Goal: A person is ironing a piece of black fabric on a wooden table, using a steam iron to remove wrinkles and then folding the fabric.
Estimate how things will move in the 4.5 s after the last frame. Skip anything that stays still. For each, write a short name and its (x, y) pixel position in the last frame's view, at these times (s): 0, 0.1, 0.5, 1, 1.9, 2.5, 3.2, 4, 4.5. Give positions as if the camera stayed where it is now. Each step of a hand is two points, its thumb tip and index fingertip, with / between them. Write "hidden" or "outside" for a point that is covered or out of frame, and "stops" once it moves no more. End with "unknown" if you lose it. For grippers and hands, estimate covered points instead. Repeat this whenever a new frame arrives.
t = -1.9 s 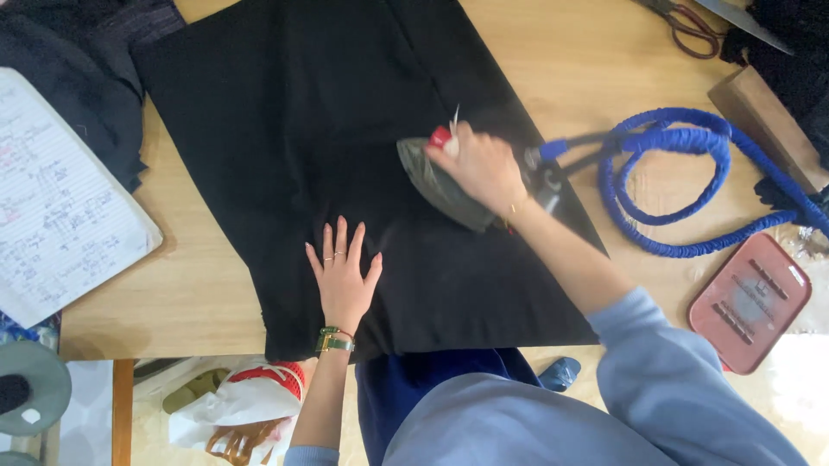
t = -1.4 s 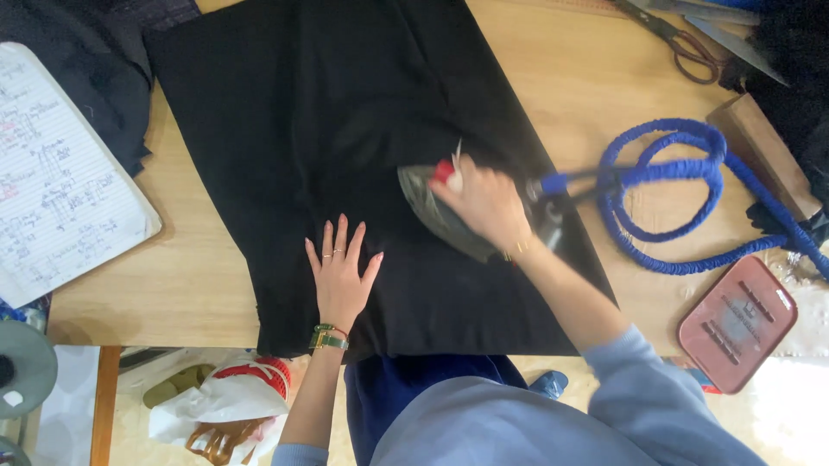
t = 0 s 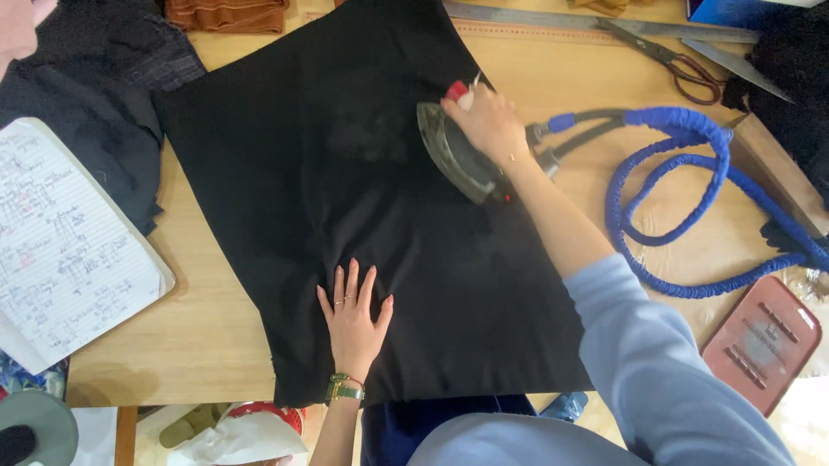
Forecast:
steam iron with blue hose: (471, 150) (477, 171) (489, 230) (500, 288) (485, 190) (475, 253) (460, 242) (456, 200) (442, 118)
black fabric piece: (369, 214) (369, 212) (370, 215) (369, 224) (369, 229) (371, 228) (376, 240) (373, 250) (360, 249)
left hand: (395, 298)/(375, 267) (391, 296)/(376, 267) (392, 298)/(374, 266) (394, 346)/(371, 311) (372, 288)/(352, 262) (362, 282)/(350, 255) (377, 312)/(354, 279) (343, 296)/(317, 264) (340, 287)/(316, 257)
right hand: (445, 100)/(473, 104) (448, 130)/(479, 122) (465, 209)/(496, 192) (485, 277)/(509, 256) (462, 145)/(495, 136) (453, 234)/(483, 216) (431, 218)/(462, 203) (434, 162)/(464, 166) (421, 62)/(452, 70)

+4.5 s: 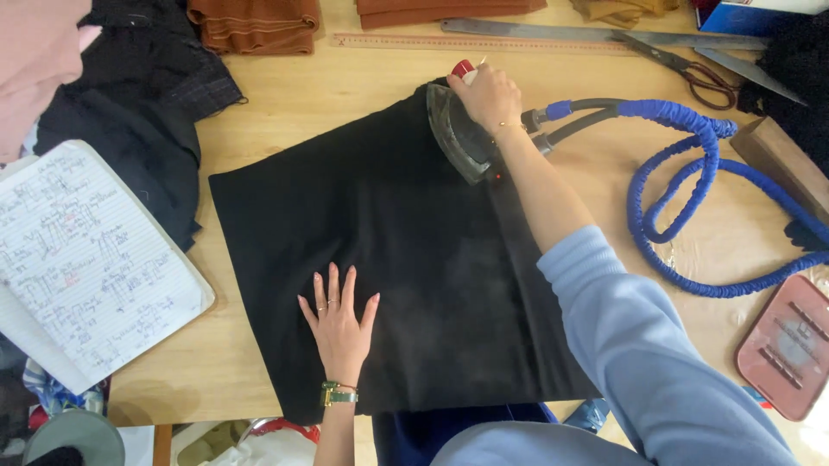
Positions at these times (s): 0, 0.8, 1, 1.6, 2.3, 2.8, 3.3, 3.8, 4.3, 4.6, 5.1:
steam iron with blue hose: (470, 129) (483, 212) (492, 256) (474, 213) (453, 204) (465, 140) (463, 133) (475, 132) (488, 239) (482, 258) (457, 166)
left hand: (377, 297)/(352, 268) (365, 288)/(342, 266) (354, 290)/(340, 266) (359, 287)/(337, 265) (363, 287)/(338, 266) (362, 289)/(337, 265) (362, 289)/(334, 265) (362, 289)/(334, 264) (359, 289)/(338, 264) (351, 289)/(330, 263) (350, 291)/(327, 266)
right hand: (451, 76)/(479, 83) (459, 175)/(496, 169) (465, 225)/(500, 216) (450, 184)/(475, 175) (420, 177)/(448, 173) (436, 93)/(469, 92) (444, 82)/(470, 79) (462, 77)/(480, 94) (463, 221)/(489, 204) (461, 253)/(475, 223) (426, 165)/(450, 141)

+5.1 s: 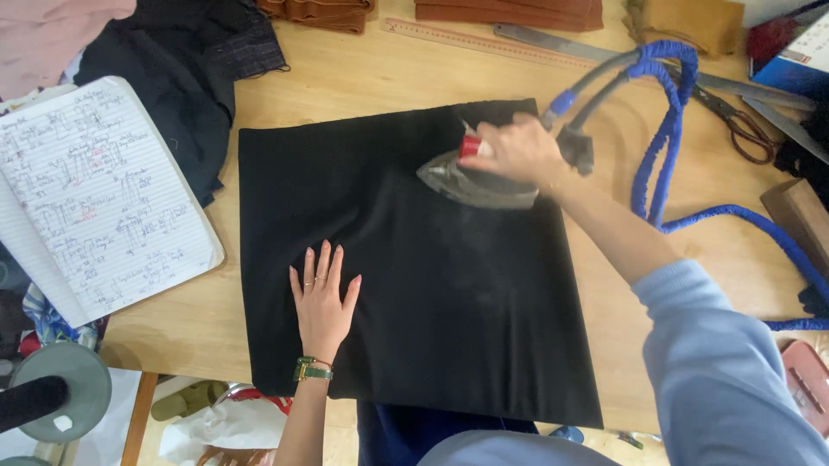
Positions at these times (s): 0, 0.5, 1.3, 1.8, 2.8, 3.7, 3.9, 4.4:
steam iron with blue hose: (490, 172) (478, 124) (483, 185) (499, 263) (488, 136) (505, 357) (502, 348) (480, 244)
right hand: (459, 165)/(488, 146) (446, 104)/(477, 81) (454, 187)/(475, 156) (474, 298)/(488, 255) (455, 124)/(480, 94) (472, 397)/(497, 353) (470, 375)/(499, 344) (443, 247)/(482, 223)

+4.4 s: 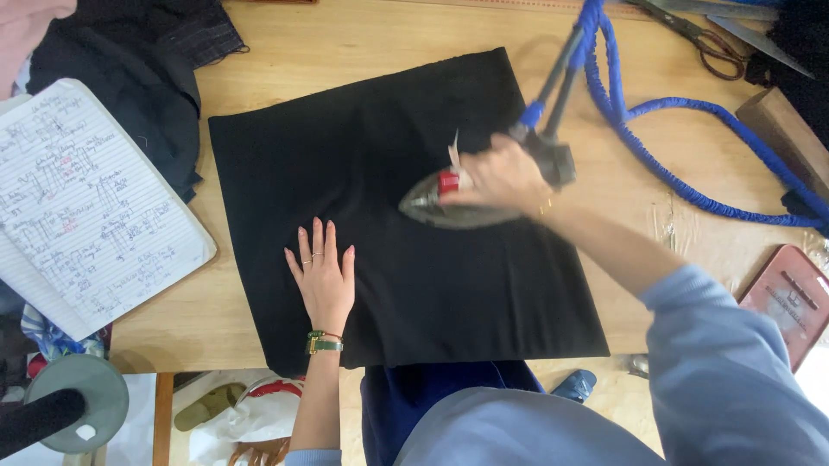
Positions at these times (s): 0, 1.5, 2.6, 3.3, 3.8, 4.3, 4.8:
steam iron with blue hose: (470, 194) (464, 133) (459, 104) (503, 283) (492, 216) (513, 279) (493, 254)
right hand: (435, 202)/(469, 173) (433, 129)/(465, 105) (422, 81)/(452, 74) (487, 321)/(503, 284) (470, 238)/(492, 204) (497, 315)/(513, 278) (471, 281)/(489, 245)

